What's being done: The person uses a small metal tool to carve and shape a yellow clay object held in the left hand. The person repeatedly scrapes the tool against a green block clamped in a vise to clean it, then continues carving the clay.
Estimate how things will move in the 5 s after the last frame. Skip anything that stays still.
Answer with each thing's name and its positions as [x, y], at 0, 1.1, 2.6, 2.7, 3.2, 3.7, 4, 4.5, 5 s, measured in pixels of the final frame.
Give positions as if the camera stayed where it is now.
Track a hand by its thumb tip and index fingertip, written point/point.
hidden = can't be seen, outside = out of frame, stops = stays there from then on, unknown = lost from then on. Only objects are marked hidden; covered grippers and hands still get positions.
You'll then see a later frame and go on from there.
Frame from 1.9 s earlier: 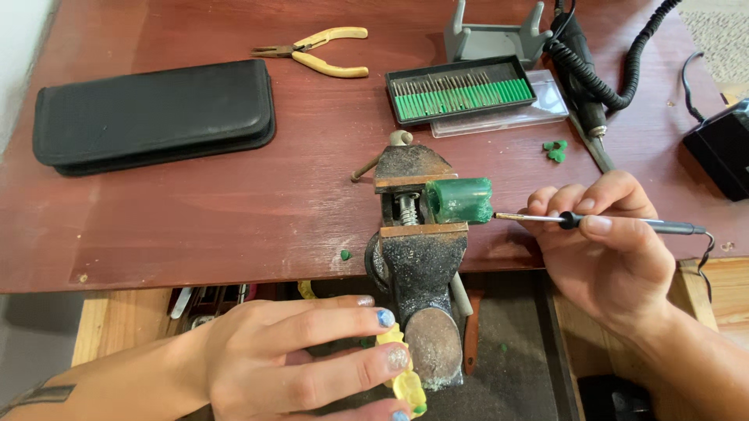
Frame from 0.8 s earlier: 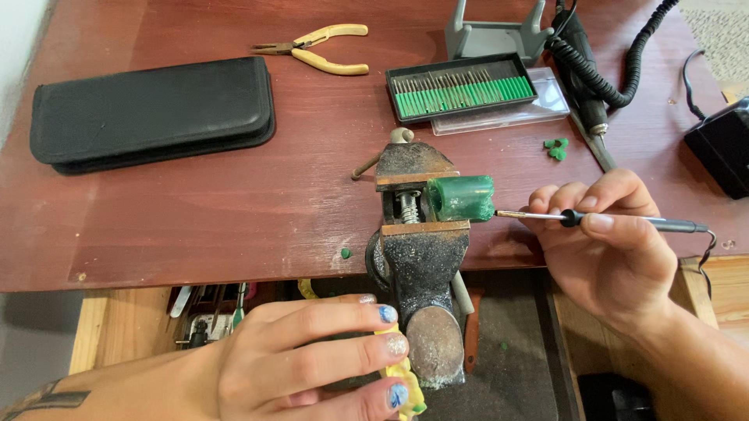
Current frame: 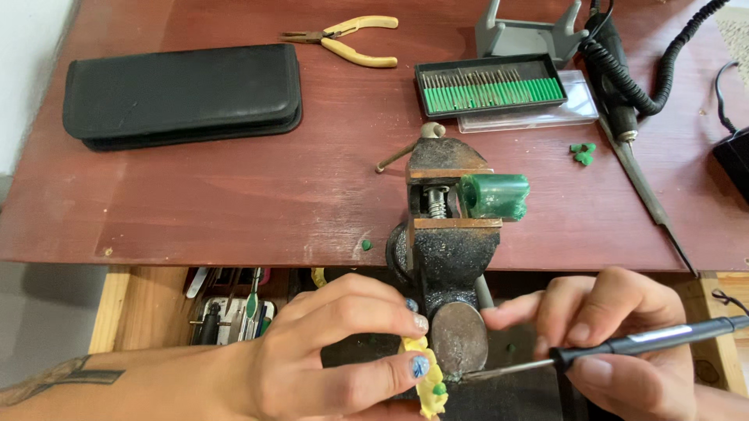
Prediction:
corded wax pen with dark handle and metal tip: [609, 350] [601, 367] [604, 369] [604, 369] [601, 368] stops
left hand: [425, 405]/[414, 365] [424, 400]/[414, 372] [411, 397]/[414, 388] [413, 396]/[416, 388] [413, 394]/[416, 386] [405, 397]/[414, 388] stops
right hand: [584, 360]/[585, 349] [582, 380]/[580, 360] [584, 383]/[586, 364] [584, 381]/[584, 363] [580, 378]/[583, 361] [585, 369]/[587, 358] [583, 373]/[583, 357] [582, 370]/[585, 355] [581, 367]/[584, 355]

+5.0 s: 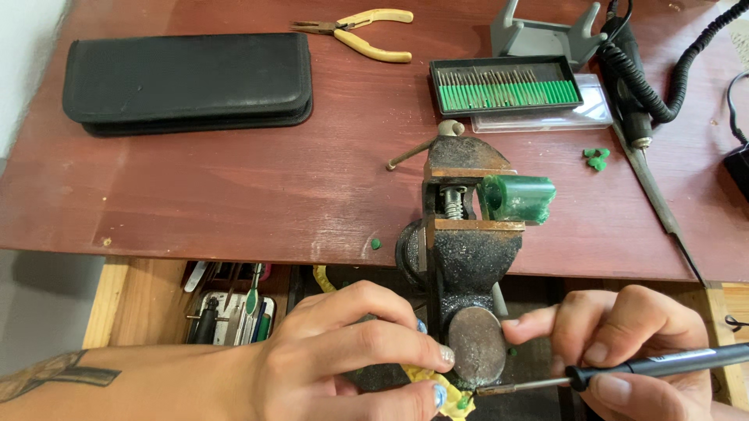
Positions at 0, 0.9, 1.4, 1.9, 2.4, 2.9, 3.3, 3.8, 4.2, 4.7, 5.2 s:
corded wax pen with dark handle and metal tip: [623, 373] [623, 372] [622, 369] [623, 370] [623, 369] [635, 358] [682, 255] [655, 238] [651, 238] [651, 238] [670, 245]
yellow clay-like model with green wax spot: [440, 388] [441, 389] [441, 387] [440, 387] [441, 388] [446, 390] [453, 391] stops
left hand: [426, 401]/[429, 391] [427, 402]/[426, 396] [427, 400]/[427, 394] [428, 401]/[427, 394] [424, 404]/[423, 396] [452, 414]/[430, 396] outside/[443, 393] [455, 414]/[439, 391] [454, 417]/[446, 394] [452, 411]/[444, 392] [438, 399]/[441, 389]
right hand: [602, 377]/[605, 364] [602, 379]/[604, 363] [604, 379]/[603, 362] [604, 376]/[604, 363] [606, 378]/[602, 361] [623, 369]/[610, 353] [679, 259]/[666, 248] [645, 247]/[646, 233] [639, 245]/[642, 232] [638, 246]/[644, 233] [659, 249]/[661, 240]

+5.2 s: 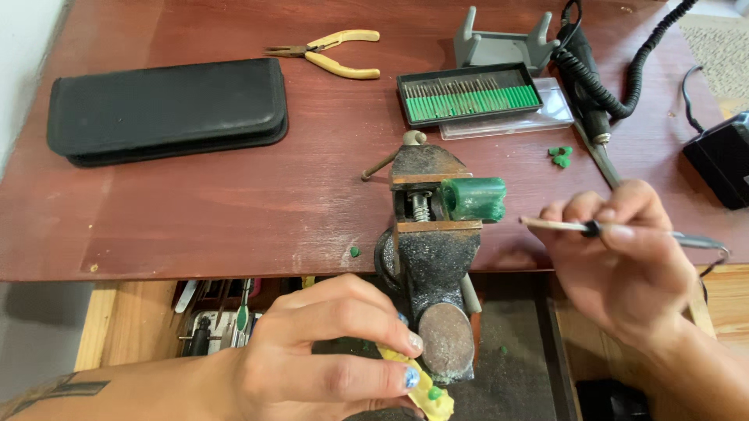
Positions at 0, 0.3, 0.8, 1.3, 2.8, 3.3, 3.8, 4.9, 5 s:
corded wax pen with dark handle and metal tip: [618, 233] [591, 361] [583, 370] [583, 369] [586, 363] [584, 363] stops
left hand: [402, 392]/[405, 382] [396, 382]/[402, 380] [374, 380]/[398, 380] [382, 385]/[399, 383] [380, 386]/[397, 383] [372, 382]/[397, 384] stops
right hand: [609, 237]/[609, 229] [574, 368]/[575, 356] [568, 383]/[570, 366] [566, 383]/[566, 367] [570, 373]/[572, 358] [569, 373]/[569, 358] [568, 371]/[568, 356] stops

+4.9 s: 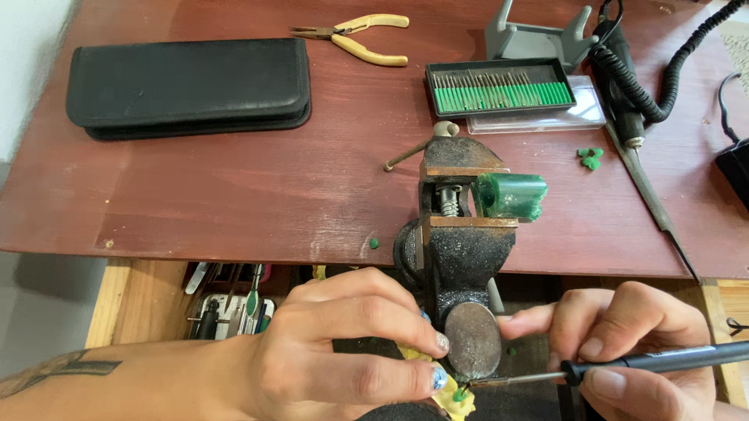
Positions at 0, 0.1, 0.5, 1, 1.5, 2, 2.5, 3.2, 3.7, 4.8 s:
corded wax pen with dark handle and metal tip: [618, 367] [617, 366] [618, 365] [621, 364] [620, 364] [620, 362] [619, 361] [665, 227] [646, 234] [643, 232]
left hand: [407, 376]/[429, 382] [409, 375]/[427, 382] [406, 380]/[429, 382] [408, 377]/[427, 381] [416, 379]/[428, 380] [417, 381]/[430, 381] [416, 381]/[431, 381] [439, 385]/[443, 376] stops
right hand: [598, 375]/[600, 361] [599, 375]/[598, 359] [602, 371]/[598, 359] [603, 371]/[600, 358] [605, 371]/[599, 357] [603, 369]/[600, 356] [605, 367]/[599, 353] [657, 228]/[655, 224] [636, 240]/[639, 227] [636, 238]/[639, 227]

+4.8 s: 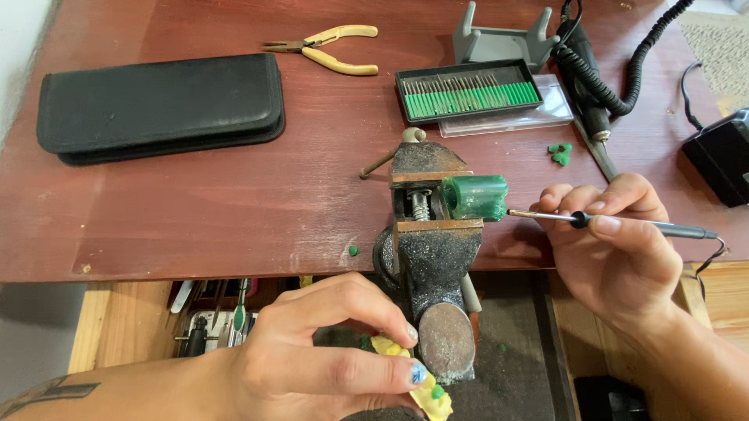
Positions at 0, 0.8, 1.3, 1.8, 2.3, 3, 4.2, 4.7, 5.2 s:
corded wax pen with dark handle and metal tip: [606, 223] [604, 222] [605, 222] [615, 223] [602, 378] [594, 390] stops
right hand: [600, 229]/[602, 219] [599, 229]/[601, 219] [598, 227]/[601, 220] [607, 230]/[609, 219] [579, 389]/[587, 370] [578, 399]/[582, 376] [576, 388]/[581, 374] [577, 395]/[582, 377] [576, 391]/[583, 380]

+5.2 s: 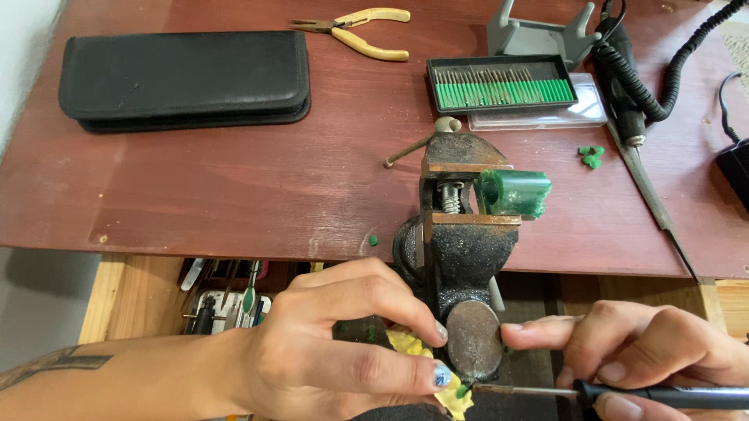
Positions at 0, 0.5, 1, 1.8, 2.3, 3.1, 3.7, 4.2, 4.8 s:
corded wax pen with dark handle and metal tip: [632, 395] [633, 395] [631, 394] [630, 392] [633, 389] [658, 234] [645, 233] stops
left hand: [433, 387]/[437, 378] [431, 389]/[434, 379] [431, 389]/[434, 379] [432, 391]/[436, 382] [434, 393]/[437, 378] [447, 409]/[441, 365] [446, 397]/[449, 346] [444, 392]/[450, 348] [444, 389]/[451, 349]
right hand: [609, 401]/[619, 390] [609, 399]/[623, 392] [606, 401]/[619, 388] [604, 397]/[617, 389] [609, 394]/[620, 382] [657, 235]/[649, 230] [637, 238]/[638, 225] [633, 236]/[636, 226] [631, 238]/[636, 226]

